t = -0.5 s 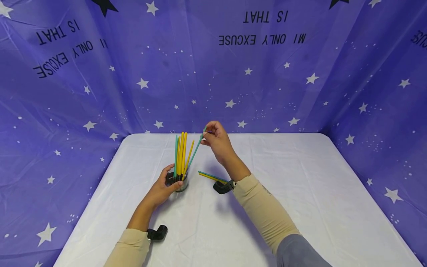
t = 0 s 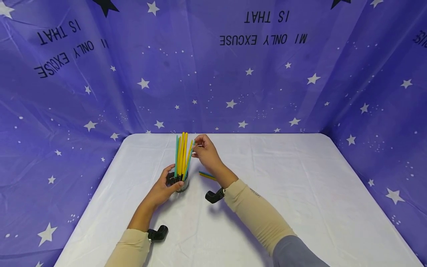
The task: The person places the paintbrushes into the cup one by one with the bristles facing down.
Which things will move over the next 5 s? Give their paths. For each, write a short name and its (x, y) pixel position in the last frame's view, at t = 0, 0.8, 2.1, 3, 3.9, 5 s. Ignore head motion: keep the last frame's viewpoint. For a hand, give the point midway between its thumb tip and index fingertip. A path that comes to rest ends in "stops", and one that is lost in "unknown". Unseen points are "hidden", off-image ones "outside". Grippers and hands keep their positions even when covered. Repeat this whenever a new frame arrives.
teal paintbrush: (213, 177) (213, 177) (213, 177) (219, 178) (220, 171) (197, 149)
right hand: (193, 144) (195, 156) (204, 174) (203, 172) (205, 158) (205, 123)

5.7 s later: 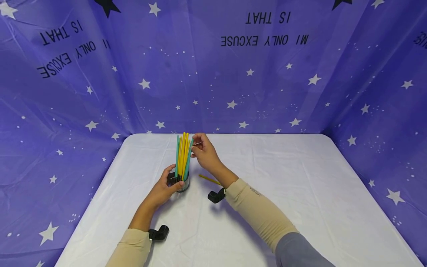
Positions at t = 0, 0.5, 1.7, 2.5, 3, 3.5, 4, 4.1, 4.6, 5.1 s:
yellow paintbrush: (218, 184) (218, 184) (218, 184) (220, 185) (222, 181) (217, 174) (209, 166) (206, 163) (201, 149) (191, 160)
right hand: (191, 143) (192, 148) (202, 177) (204, 178) (205, 171) (202, 159) (201, 142) (202, 139) (206, 128) (195, 141)

